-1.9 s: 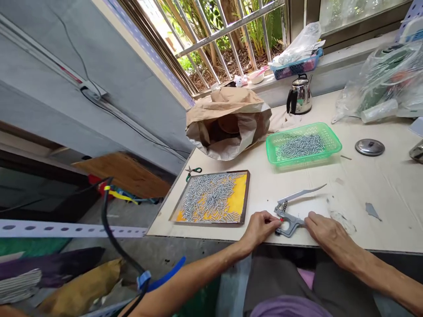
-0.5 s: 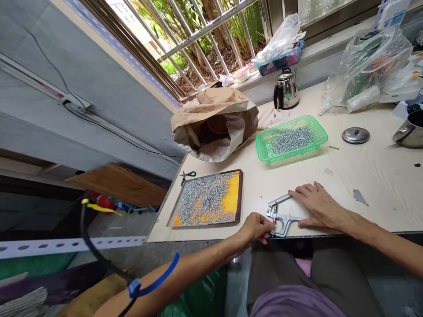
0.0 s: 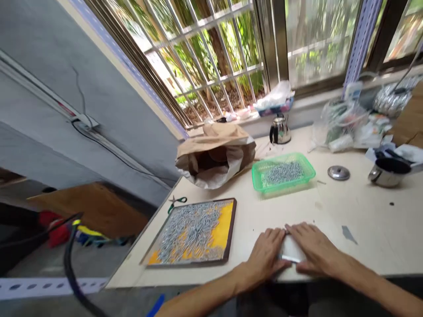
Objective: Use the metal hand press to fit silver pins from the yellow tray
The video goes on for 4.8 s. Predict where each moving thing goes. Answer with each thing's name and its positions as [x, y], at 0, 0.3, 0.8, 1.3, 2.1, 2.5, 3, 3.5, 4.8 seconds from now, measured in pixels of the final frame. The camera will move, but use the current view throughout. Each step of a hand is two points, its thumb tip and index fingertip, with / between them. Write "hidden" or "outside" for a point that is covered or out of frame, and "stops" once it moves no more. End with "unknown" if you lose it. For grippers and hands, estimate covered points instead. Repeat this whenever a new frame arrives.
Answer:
metal hand press: [288, 254] [294, 241] [273, 236] [275, 243] [277, 243] [275, 247] [274, 250] [274, 254] [294, 236]
small silver pin: hidden hidden hidden hidden hidden [262, 249] [265, 255] [264, 260] hidden
left hand: [289, 264]/[288, 232] [295, 258]/[290, 237] [296, 258]/[300, 248] [297, 306]/[301, 298] [227, 207]/[231, 210] [261, 250]/[260, 252] [267, 260]/[262, 265] [271, 268]/[262, 270] [296, 237]/[292, 233]
right hand: [299, 261]/[284, 227] [304, 249]/[295, 236] [302, 228]/[301, 226] [263, 248]/[267, 258] [288, 251]/[286, 254] [295, 249]/[292, 262] [300, 253]/[293, 265] [295, 261]/[283, 225] [297, 235]/[295, 232]

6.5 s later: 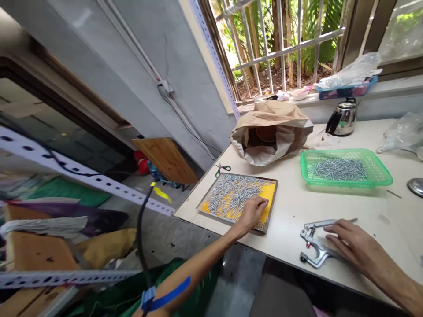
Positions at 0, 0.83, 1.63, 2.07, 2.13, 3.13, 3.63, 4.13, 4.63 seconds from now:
metal hand press: [319, 246] [319, 246] [319, 248] [317, 250] [317, 251] [316, 250] [331, 257] [342, 253] [314, 236]
small silver pin: hidden [297, 233] [304, 251] [304, 253] [305, 253] [304, 255] hidden hidden hidden
left hand: [266, 204]/[270, 206] [293, 234]/[292, 241] [308, 254]/[302, 256] [306, 258]/[301, 261] [306, 258]/[300, 262] [311, 257]/[300, 260] [333, 267]/[339, 239] [344, 259]/[336, 251] [346, 268]/[349, 248]
right hand: [329, 232]/[322, 229] [336, 253]/[334, 258] [347, 265]/[336, 271] [346, 266]/[333, 270] [346, 267]/[332, 270] [334, 261]/[328, 225] [336, 265]/[329, 228] [350, 258]/[347, 257] [349, 259]/[342, 230]

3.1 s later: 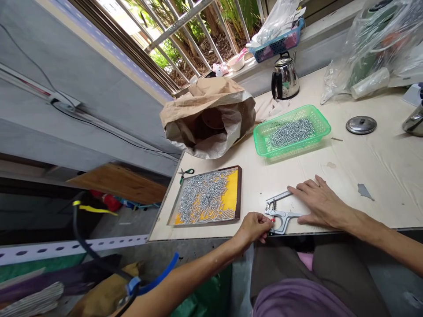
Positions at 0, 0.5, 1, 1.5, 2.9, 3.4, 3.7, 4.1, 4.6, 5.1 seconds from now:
metal hand press: [282, 214] [294, 214] [302, 207] [279, 203] [278, 212] [281, 212] stops
small silver pin: hidden hidden hidden hidden hidden [231, 189] [266, 217] [271, 219] stops
left hand: [279, 221]/[271, 228] [298, 221]/[298, 196] [305, 211]/[300, 206] [306, 218]/[306, 202] [224, 188]/[227, 190] [230, 190]/[232, 194] [267, 217]/[266, 219] [270, 220]/[271, 224] [275, 223]/[269, 229] [276, 222]/[266, 230]
right hand: [298, 216]/[288, 189] [301, 218]/[289, 191] [310, 208]/[307, 209] [310, 209]/[301, 187] [290, 199]/[288, 201] [299, 212]/[300, 221] [304, 215]/[297, 225] [303, 214]/[297, 224] [304, 215]/[298, 221] [298, 220]/[289, 188]

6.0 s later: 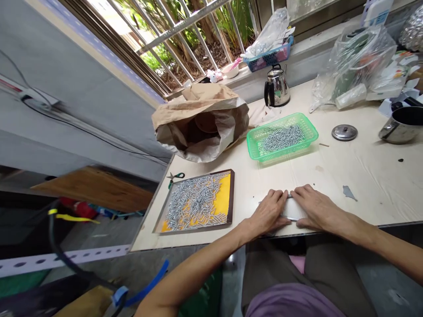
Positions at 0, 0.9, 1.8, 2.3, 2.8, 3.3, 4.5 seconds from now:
metal hand press: [288, 213] [270, 208] [265, 216] [270, 212] [268, 217] [268, 218] [280, 215]
small silver pin: hidden hidden hidden [249, 215] [262, 221] [261, 224] hidden
left hand: [291, 221]/[292, 194] [303, 224]/[306, 216] [219, 211]/[220, 217] [246, 217]/[249, 216] [267, 220]/[261, 222] [267, 227]/[262, 230] [287, 225]/[286, 200]
right hand: [300, 220]/[292, 198] [291, 177]/[291, 183] [261, 149]/[260, 141] [284, 211]/[288, 218] [291, 215]/[285, 224] [288, 214]/[285, 223] [291, 221]/[284, 199]

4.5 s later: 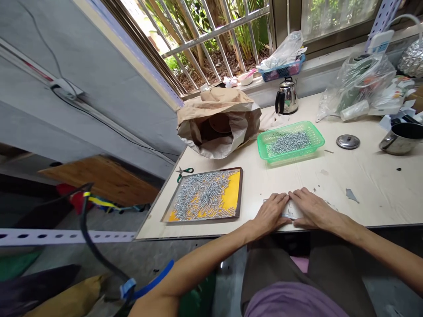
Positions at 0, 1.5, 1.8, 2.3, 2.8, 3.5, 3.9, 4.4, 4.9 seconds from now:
metal hand press: [286, 211] [277, 203] [274, 207] [276, 206] [276, 207] [278, 213] [277, 213] [287, 208] [293, 206]
small silver pin: hidden hidden hidden [236, 202] [269, 209] [269, 219] [269, 219] hidden hidden
left hand: [292, 221]/[292, 198] [290, 239]/[293, 236] [232, 203]/[234, 211] [234, 202]/[236, 204] [270, 209]/[268, 212] [273, 221]/[267, 224] [274, 220]/[267, 225] [290, 220]/[290, 195] [298, 209]/[290, 207]
right hand: [296, 219]/[290, 198] [259, 208]/[255, 198] [260, 177]/[257, 178] [288, 207]/[289, 208] [296, 210]/[292, 220] [291, 214]/[289, 211] [293, 217]/[285, 191] [295, 218]/[289, 197] [298, 205]/[298, 207]

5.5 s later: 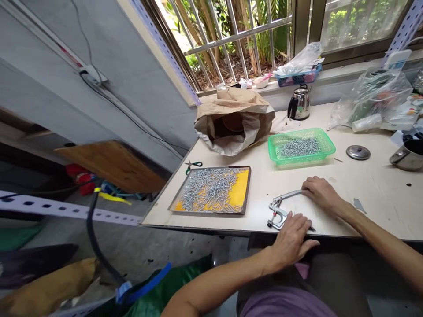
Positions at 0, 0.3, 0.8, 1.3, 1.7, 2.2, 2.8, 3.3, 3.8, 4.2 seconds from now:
metal hand press: [281, 211] [282, 211] [277, 213] [279, 210] [284, 211] [285, 214] [284, 215] [284, 214] [298, 213] [301, 208]
small silver pin: hidden hidden hidden [256, 204] [272, 217] [272, 220] [273, 222] [272, 221] hidden hidden
left hand: [319, 243]/[313, 225] [300, 255]/[306, 244] [238, 205]/[236, 211] [252, 204]/[254, 206] [271, 217]/[270, 220] [276, 222]/[269, 226] [275, 223]/[269, 227] [274, 222]/[267, 229] [296, 224]/[298, 199] [300, 212]/[295, 213]
right hand: [304, 190]/[303, 194] [275, 215]/[275, 218] [270, 174]/[267, 174] [294, 217]/[293, 220] [298, 216]/[296, 224] [299, 216]/[298, 225] [297, 225]/[290, 193] [298, 219]/[290, 196] [303, 222]/[295, 197] [304, 209]/[306, 214]

